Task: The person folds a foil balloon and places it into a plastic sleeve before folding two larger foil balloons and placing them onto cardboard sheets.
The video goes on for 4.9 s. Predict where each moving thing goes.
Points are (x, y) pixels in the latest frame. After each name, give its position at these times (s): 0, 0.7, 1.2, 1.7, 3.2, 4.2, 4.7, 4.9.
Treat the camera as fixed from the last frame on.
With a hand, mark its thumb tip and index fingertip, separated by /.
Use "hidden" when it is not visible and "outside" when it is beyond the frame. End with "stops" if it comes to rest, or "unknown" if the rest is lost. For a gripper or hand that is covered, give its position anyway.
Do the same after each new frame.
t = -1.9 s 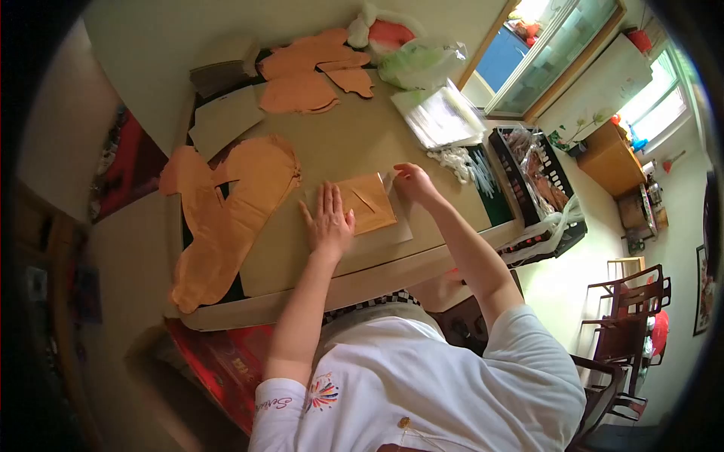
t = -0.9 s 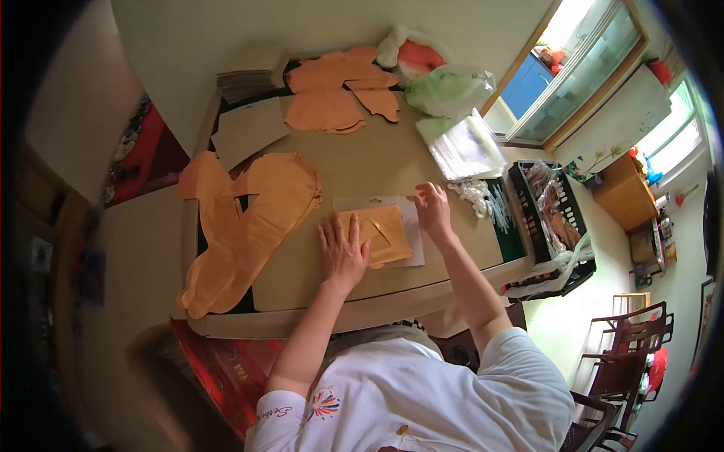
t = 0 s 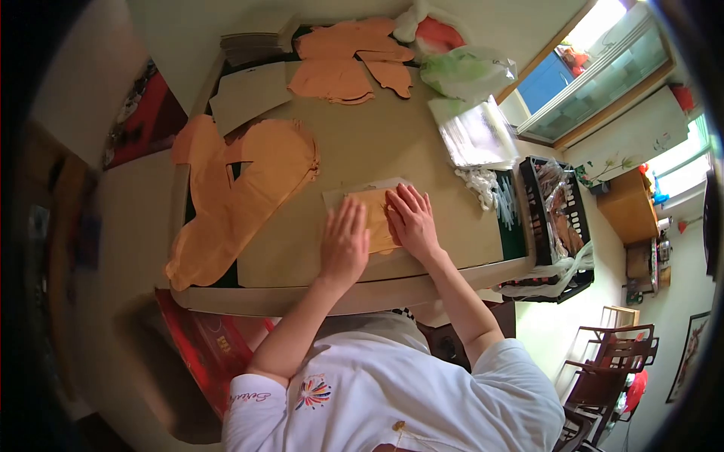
left hand: (366, 232)/(358, 202) (373, 233)/(354, 195) (389, 236)/(384, 199) (396, 253)/(393, 209) (382, 230)/(383, 203) (383, 231)/(381, 198) (391, 237)/(389, 204) (390, 242)/(393, 211)
right hand: (391, 213)/(392, 193) (387, 217)/(386, 191) (388, 216)/(387, 191) (425, 264)/(413, 247) (387, 244)/(381, 229) (486, 209)/(488, 205) (394, 235)/(392, 225) (423, 242)/(417, 230)

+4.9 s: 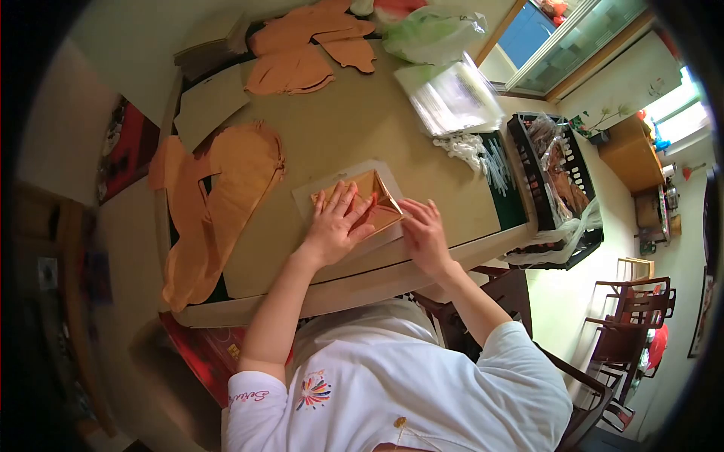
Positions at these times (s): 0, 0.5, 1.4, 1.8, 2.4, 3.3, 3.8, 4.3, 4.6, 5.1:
folded rose-gold foil balloon: (360, 206) hidden hidden (357, 206) (415, 188) (374, 225) (374, 228) (375, 231) (378, 229) (368, 226)
cardboard backing card with hang slot: (353, 210) (353, 210) (353, 210) (353, 210) (416, 187) (375, 229) (373, 232) (375, 233) (379, 235) (368, 227)
clear plastic sleeve with printed text: hidden (455, 101) (316, 134) (317, 126) (316, 122) (340, 161) (336, 163) (336, 165) (336, 165) (334, 160)
right hand: (405, 226)/(396, 214) (451, 123)/(462, 114) (355, 146)/(352, 142) (379, 152)/(382, 150) (439, 158)/(439, 160) (396, 190)/(411, 168) (409, 205)/(406, 192) (409, 203)/(407, 192) (412, 202)/(408, 191) (395, 209)/(391, 186)

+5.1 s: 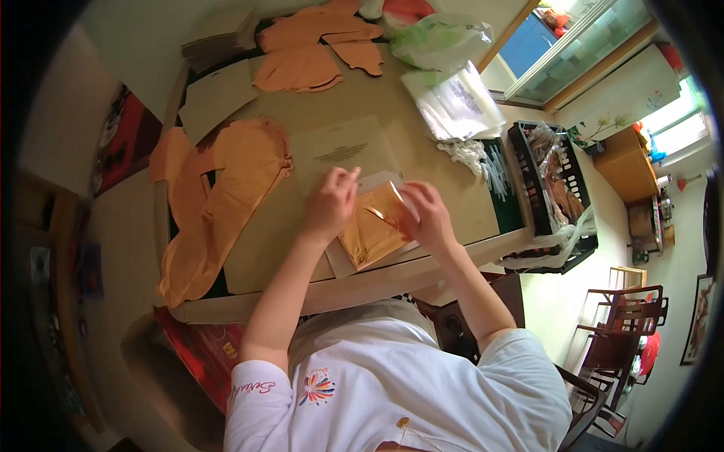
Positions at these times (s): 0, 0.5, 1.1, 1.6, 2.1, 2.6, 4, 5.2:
folded rose-gold foil balloon: (374, 225) (372, 224) (374, 233) (372, 219) (353, 195) (354, 196) (349, 195) (348, 207)
cardboard backing card with hang slot: (374, 226) (368, 225) (377, 232) (375, 218) (346, 192) (347, 195) (348, 201) (345, 209)
clear plastic sleeve with printed text: (343, 158) (347, 154) (349, 168) (346, 157) (342, 159) (343, 175) (347, 198) (345, 209)
left hand: (353, 188)/(354, 169) (330, 200)/(326, 199) (326, 218)/(329, 204) (330, 208)/(333, 199) (341, 189)/(335, 176) (350, 198)/(349, 186) (372, 251)/(380, 249) (358, 278)/(358, 262)
right hand: (401, 209)/(398, 186) (381, 257)/(370, 227) (384, 255)/(366, 237) (380, 239)/(364, 221) (372, 230)/(350, 202) (367, 225)/(347, 197) (365, 238)/(362, 227) (359, 253)/(353, 230)

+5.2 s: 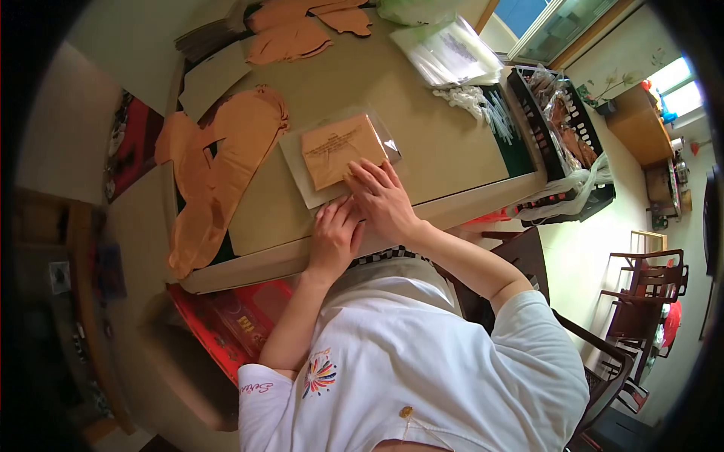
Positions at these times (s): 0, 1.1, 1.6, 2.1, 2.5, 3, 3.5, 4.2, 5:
folded rose-gold foil balloon: (343, 151) (347, 154) (343, 154) (341, 154) (339, 155) (329, 157) stops
cardboard backing card with hang slot: (340, 155) (341, 157) (338, 156) (335, 155) (333, 157) (325, 159) stops
clear plastic sleeve with printed text: (340, 155) (341, 157) (338, 156) (335, 155) (333, 157) (325, 159) stops
thin translucent plastic straw: hidden (508, 137) (416, 174) (406, 175) (350, 196) (328, 214) (296, 199) (290, 199) hidden
left hand: (361, 226)/(360, 209) (325, 217)/(321, 200) (327, 197)/(326, 187) (328, 198)/(327, 189) (310, 198)/(305, 188) (326, 228)/(321, 238) (302, 212)/(298, 226) (297, 205)/(294, 216) (302, 197)/(297, 208)
right hand: (359, 199)/(351, 176) (506, 143)/(507, 143) (428, 192)/(434, 192) (418, 189)/(424, 187) (370, 210)/(375, 207) (331, 165)/(319, 154) (318, 162)/(310, 147) (312, 164)/(305, 147) (309, 166)/(302, 149)

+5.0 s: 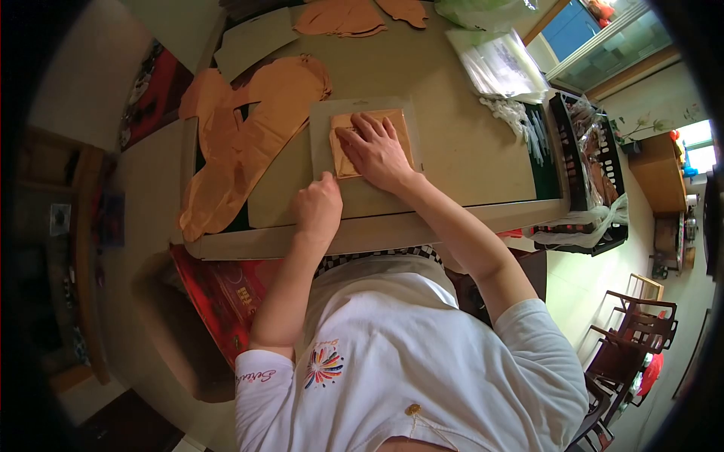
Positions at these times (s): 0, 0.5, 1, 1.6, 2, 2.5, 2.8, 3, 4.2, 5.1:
thin translucent plastic straw: hidden hidden (326, 167) (337, 162) (339, 161) (328, 171) (335, 159) (333, 158) (329, 169) (334, 161)

